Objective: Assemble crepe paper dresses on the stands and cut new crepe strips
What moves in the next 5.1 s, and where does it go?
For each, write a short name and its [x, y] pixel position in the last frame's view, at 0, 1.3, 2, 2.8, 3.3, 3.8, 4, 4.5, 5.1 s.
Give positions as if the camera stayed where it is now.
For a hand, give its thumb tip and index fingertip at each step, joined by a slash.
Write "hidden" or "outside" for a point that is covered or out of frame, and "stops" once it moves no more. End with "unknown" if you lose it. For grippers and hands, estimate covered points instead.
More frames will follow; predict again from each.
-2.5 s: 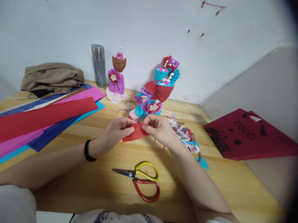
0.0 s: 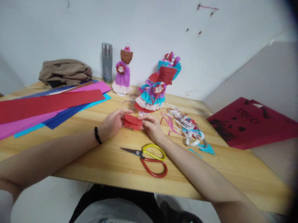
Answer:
small red crepe paper piece: [133, 122] [134, 130] [134, 132] [121, 111] [132, 123] stops
red-bodice ruffled paper dress on stand: [156, 90] [155, 93] [157, 93] [155, 92] [152, 89] [152, 89] [152, 89] [152, 88] [150, 86]
left hand: [126, 109]/[132, 113] [134, 124]/[131, 128] [135, 127]/[132, 130] [120, 105]/[120, 110] [132, 118]/[131, 122] [129, 116]/[126, 121] [128, 115]/[124, 120] [130, 116]/[124, 122] [130, 116]/[126, 122]
right hand: [141, 122]/[138, 120] [146, 116]/[147, 119] [144, 113]/[146, 115] [146, 116]/[147, 120] [133, 122]/[137, 125] [136, 116]/[140, 125] [147, 109]/[152, 121] [175, 51]/[173, 48] [162, 53]/[165, 59]

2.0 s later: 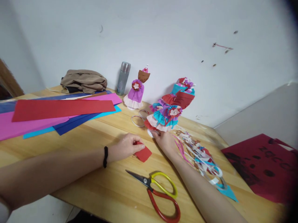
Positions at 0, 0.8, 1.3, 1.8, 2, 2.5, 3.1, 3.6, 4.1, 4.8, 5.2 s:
small red crepe paper piece: [143, 153] [133, 126] [143, 143] [143, 141] [142, 140] [144, 142] stops
red-bodice ruffled paper dress on stand: [169, 113] [169, 113] [171, 112] [171, 112] [171, 112] [170, 110] [166, 107] [172, 79] [162, 82] [154, 84] [158, 90]
left hand: [145, 148]/[142, 151] [132, 121]/[131, 125] [144, 138]/[142, 141] [141, 134]/[136, 140] [139, 133]/[135, 138] [142, 135]/[134, 139] [142, 134]/[136, 140] [141, 135]/[136, 140] [141, 135]/[135, 140] [140, 136]/[135, 141] [140, 136]/[136, 142]
right hand: [153, 131]/[155, 134] [156, 136]/[155, 140] [144, 143]/[147, 145] [149, 136]/[151, 147] [163, 132]/[166, 145] [199, 80]/[196, 77] [184, 79]/[187, 85] [204, 39]/[203, 46] unknown

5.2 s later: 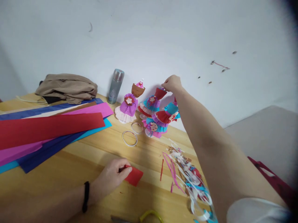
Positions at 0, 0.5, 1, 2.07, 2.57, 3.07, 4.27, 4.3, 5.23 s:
red-bodice ruffled paper dress on stand: [152, 103] [154, 103] [154, 103] [154, 103] [154, 103] [154, 103] [154, 103] [154, 103] [159, 104]
teal-bodice tiered paper dress on stand: [161, 120] [161, 120] [161, 120] [161, 120] [163, 119] [162, 85] [144, 100] stops
right hand: [164, 85]/[164, 87] [163, 86]/[165, 87] [187, 90]/[187, 92] [184, 94]/[185, 95] [176, 101]/[178, 103] [186, 59]/[186, 64] [152, 82]/[152, 86] [152, 83]/[152, 86] unknown

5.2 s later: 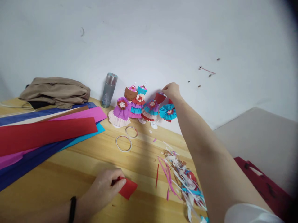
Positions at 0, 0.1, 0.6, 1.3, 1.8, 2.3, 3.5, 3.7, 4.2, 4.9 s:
purple paper dress with brown bodice on stand: [123, 107] [123, 107] [123, 107] [123, 107] [123, 107] [123, 107] [129, 108] [145, 126] [151, 143] [154, 142]

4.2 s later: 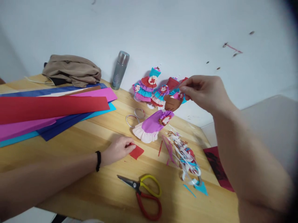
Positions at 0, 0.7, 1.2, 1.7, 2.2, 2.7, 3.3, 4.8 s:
purple paper dress with brown bodice on stand: [160, 119] [162, 119] [162, 118] [162, 116] [144, 98] [125, 102] [124, 104] [127, 103]
right hand: [180, 89]/[180, 91] [186, 91]/[185, 92] [189, 93]/[186, 94] [193, 95]/[192, 99] [174, 64]/[174, 71] [143, 71]/[142, 78] [140, 71]/[136, 74] [141, 126]/[134, 125]

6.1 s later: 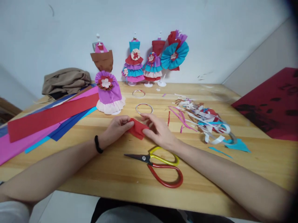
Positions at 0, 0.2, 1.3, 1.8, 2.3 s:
small red crepe paper piece: [138, 129] [137, 131] [141, 125] [143, 122] [141, 125]
left hand: [138, 123]/[131, 129] [139, 124]/[129, 132] [136, 121]/[129, 130] [113, 139]/[104, 142] [71, 117]/[69, 117]
right hand: [140, 129]/[140, 120] [142, 128]/[138, 123] [144, 121]/[144, 123] [145, 119]/[148, 124] [142, 121]/[146, 126]

